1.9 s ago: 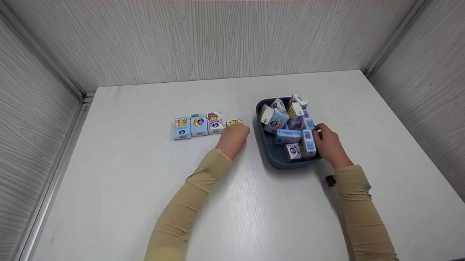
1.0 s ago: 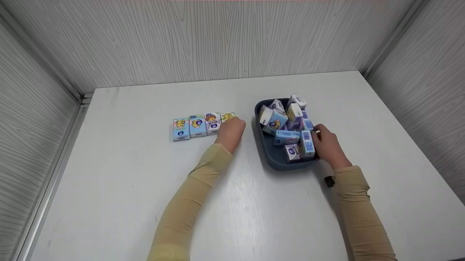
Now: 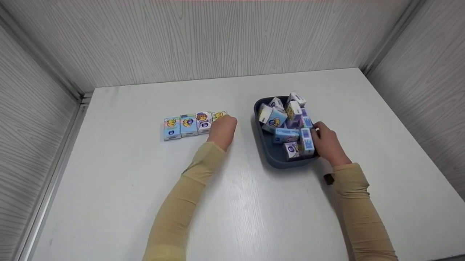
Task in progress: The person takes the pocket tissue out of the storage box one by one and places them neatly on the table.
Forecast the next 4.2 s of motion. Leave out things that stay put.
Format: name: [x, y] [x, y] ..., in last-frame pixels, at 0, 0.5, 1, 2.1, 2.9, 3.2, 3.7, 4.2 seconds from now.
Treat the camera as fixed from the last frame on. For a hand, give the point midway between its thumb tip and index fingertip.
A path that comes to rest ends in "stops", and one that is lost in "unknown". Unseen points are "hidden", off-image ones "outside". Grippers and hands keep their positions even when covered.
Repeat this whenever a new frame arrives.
blue-pink tissue pack with white cartoon: [286, 135] [286, 135] [291, 135] [287, 135] [256, 111] [246, 120] [243, 131] [240, 142]
left hand: [227, 123] [247, 121] [281, 131] [278, 126] [254, 108] [244, 116] [247, 136] [248, 144]

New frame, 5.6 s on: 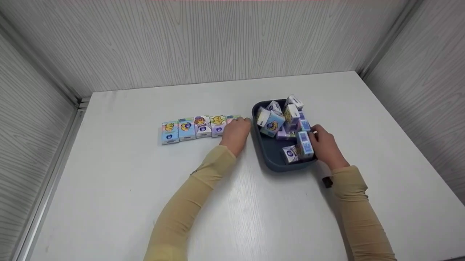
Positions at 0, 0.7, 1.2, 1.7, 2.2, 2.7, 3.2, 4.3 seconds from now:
white-purple tissue pack with cartoon girl: [262, 117] [263, 116] [269, 123] [272, 130] [270, 124] [263, 124] [242, 141] [215, 162]
blue tissue pack with yellow cartoon: [272, 125] [272, 125] [279, 126] [281, 135] [276, 143] stops
left hand: [242, 122] [265, 113] [265, 118] [273, 127] [267, 119] [259, 116] [238, 128] [220, 168]

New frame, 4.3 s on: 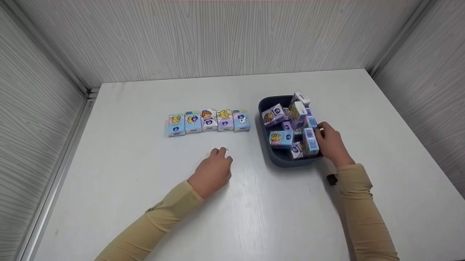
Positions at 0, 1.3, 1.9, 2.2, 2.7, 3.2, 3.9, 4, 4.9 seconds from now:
white-purple tissue pack with cartoon girl: [220, 155] [176, 141] stops
blue tissue pack with yellow cartoon: [280, 138] [280, 138] [280, 138] [280, 138] [282, 139] [283, 138] [288, 142] [288, 142] [264, 149]
left hand: [225, 162] [184, 142] [206, 141] [234, 136] [278, 139] [288, 139] [292, 139] [293, 139] [263, 146]

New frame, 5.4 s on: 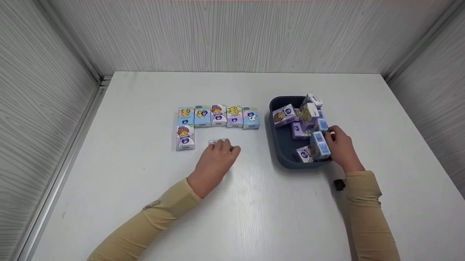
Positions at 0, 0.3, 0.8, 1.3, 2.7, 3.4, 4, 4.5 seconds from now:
blue tissue pack with yellow cartoon: [219, 146] [216, 149] [211, 154] [207, 143] [203, 135] stops
blue tissue pack with yellow cartoon: [320, 146] [320, 146] [320, 146] [320, 146] [320, 146] [320, 146] [319, 141] [309, 142]
left hand: [226, 151] [217, 152] [217, 162] [213, 151] [209, 142] [236, 139] [321, 146] [313, 149]

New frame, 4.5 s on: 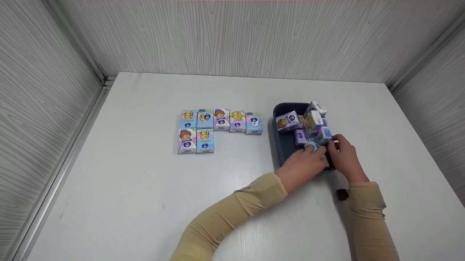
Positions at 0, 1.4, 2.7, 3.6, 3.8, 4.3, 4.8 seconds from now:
blue tissue pack with yellow cartoon: [312, 149] [317, 152] [255, 158] [249, 160] [249, 159] [238, 148] [228, 143]
left hand: [317, 158] [312, 148] [254, 155] [249, 167] [248, 168] [242, 158] [233, 152]

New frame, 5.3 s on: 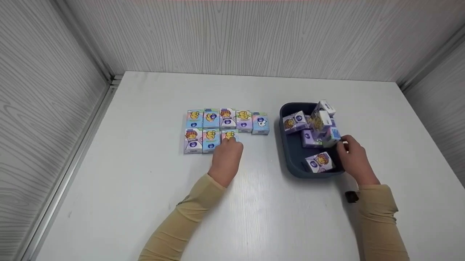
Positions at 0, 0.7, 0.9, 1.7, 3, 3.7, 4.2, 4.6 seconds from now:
white-purple tissue pack with cartoon girl: [319, 162] [319, 162] [319, 162] [321, 162] [312, 155] [322, 147] [286, 133] [265, 147]
left hand: [235, 149] [236, 144] [252, 146] [316, 164] [306, 154] [313, 146] [281, 133] [263, 147]

